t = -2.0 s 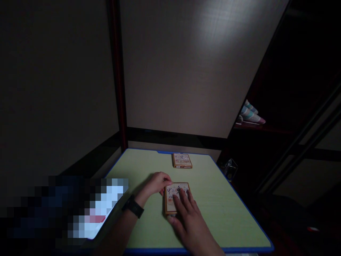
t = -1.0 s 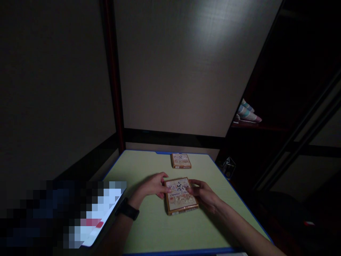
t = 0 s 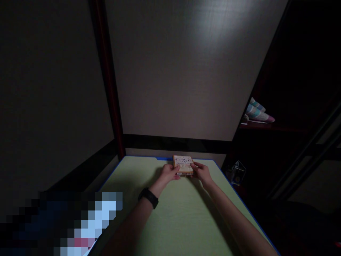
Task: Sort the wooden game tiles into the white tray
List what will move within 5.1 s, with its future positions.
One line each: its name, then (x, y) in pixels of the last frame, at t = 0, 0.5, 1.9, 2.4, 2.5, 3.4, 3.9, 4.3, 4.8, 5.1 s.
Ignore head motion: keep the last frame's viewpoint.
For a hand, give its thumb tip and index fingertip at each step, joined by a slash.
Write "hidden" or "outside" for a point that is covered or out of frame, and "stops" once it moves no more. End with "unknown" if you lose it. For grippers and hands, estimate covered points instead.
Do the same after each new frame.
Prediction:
orange printed chess box (lid): (183, 164) (183, 165) (181, 203) (181, 201) (182, 201) (180, 194) stops
orange printed chess box (lid): (184, 174) (184, 174) (181, 226) (182, 225) (182, 226) (180, 211) stops
left hand: (181, 168)/(180, 170) (177, 166)/(175, 164) unknown
right hand: (188, 164)/(188, 164) (190, 162)/(190, 159) (187, 223)/(189, 190) (191, 229)/(191, 189) (190, 225)/(190, 189) (196, 176)/(194, 178) (194, 183)/(191, 184) (189, 180)/(194, 197) (188, 183)/(195, 200) (184, 188)/(193, 202)

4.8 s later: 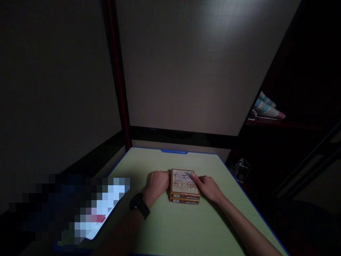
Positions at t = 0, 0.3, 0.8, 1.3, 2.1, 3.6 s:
orange printed chess box (lid): (185, 183) (185, 183) (189, 181) (189, 174) (169, 162) (190, 161)
left hand: (166, 176)/(165, 179) (166, 179)/(167, 181) (168, 175)/(166, 179) (167, 161)/(175, 168) (157, 156)/(170, 156) (148, 157)/(159, 153)
right hand: (192, 173)/(198, 189) (188, 177)/(196, 190) (191, 174)/(193, 184) (193, 168)/(194, 178) (170, 177)/(166, 151) (164, 150)/(165, 145)

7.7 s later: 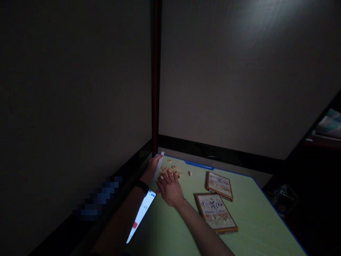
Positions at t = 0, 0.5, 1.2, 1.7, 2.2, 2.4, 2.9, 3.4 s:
orange printed chess box (lid): (215, 212) (215, 212) (215, 212) (223, 214) (216, 212) (215, 212) stops
white cardboard tray: (159, 166) (164, 162) (192, 174) (213, 177) (219, 179) stops
left hand: (161, 155)/(162, 160) (156, 154)/(161, 153) (183, 168)/(187, 166) (218, 216)/(214, 198) (192, 189)/(188, 177) (182, 179)/(179, 169) (183, 176)/(182, 168) (197, 187)/(199, 184)
right hand: (159, 184)/(156, 179) (159, 184)/(157, 180) (201, 176)/(200, 169) (225, 182)/(222, 176) (213, 207)/(209, 195) (209, 221)/(204, 199) (214, 248)/(205, 204) (206, 243)/(202, 199)

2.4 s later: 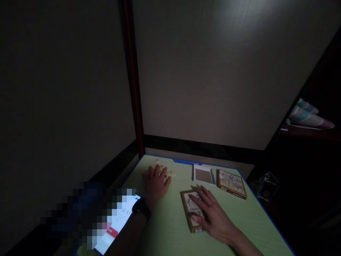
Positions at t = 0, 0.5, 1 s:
left hand: (169, 178)/(166, 168) (170, 175)/(169, 167) (182, 185)/(185, 181)
right hand: (194, 218)/(190, 196) (199, 244)/(192, 201) (191, 240)/(188, 196)

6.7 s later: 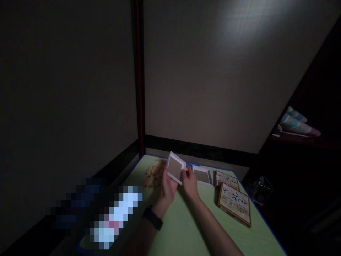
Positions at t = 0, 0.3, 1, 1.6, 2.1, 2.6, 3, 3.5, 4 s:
white cardboard tray: (176, 168) (198, 193) (204, 221) stops
round wooden tile: (178, 162) (178, 162) (178, 162) (177, 162) (178, 165) (178, 166) (166, 169) (167, 166) (177, 174)
right hand: (184, 169)/(183, 165) (208, 191)/(208, 182) (185, 169)/(181, 166) (178, 166)/(176, 166) (180, 169)/(177, 169) (178, 167)/(176, 167) (166, 175)/(164, 170) (167, 168)/(165, 169) (177, 172)/(176, 169)

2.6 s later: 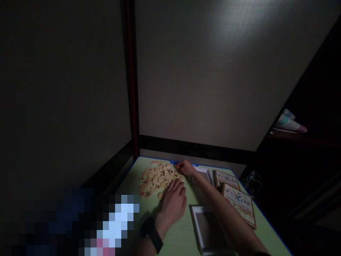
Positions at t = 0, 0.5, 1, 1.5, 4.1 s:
round wooden tile: (176, 167) (165, 172) (165, 169) (177, 178) hidden
left hand: (185, 196)/(187, 190) (185, 201)/(189, 203) (184, 197)/(189, 199) (177, 180)/(178, 175) (162, 200)/(164, 200)
right hand: (176, 169)/(174, 169) (164, 179)/(162, 173) (166, 171)/(163, 172) (177, 176)/(176, 172) (172, 202)/(167, 198)

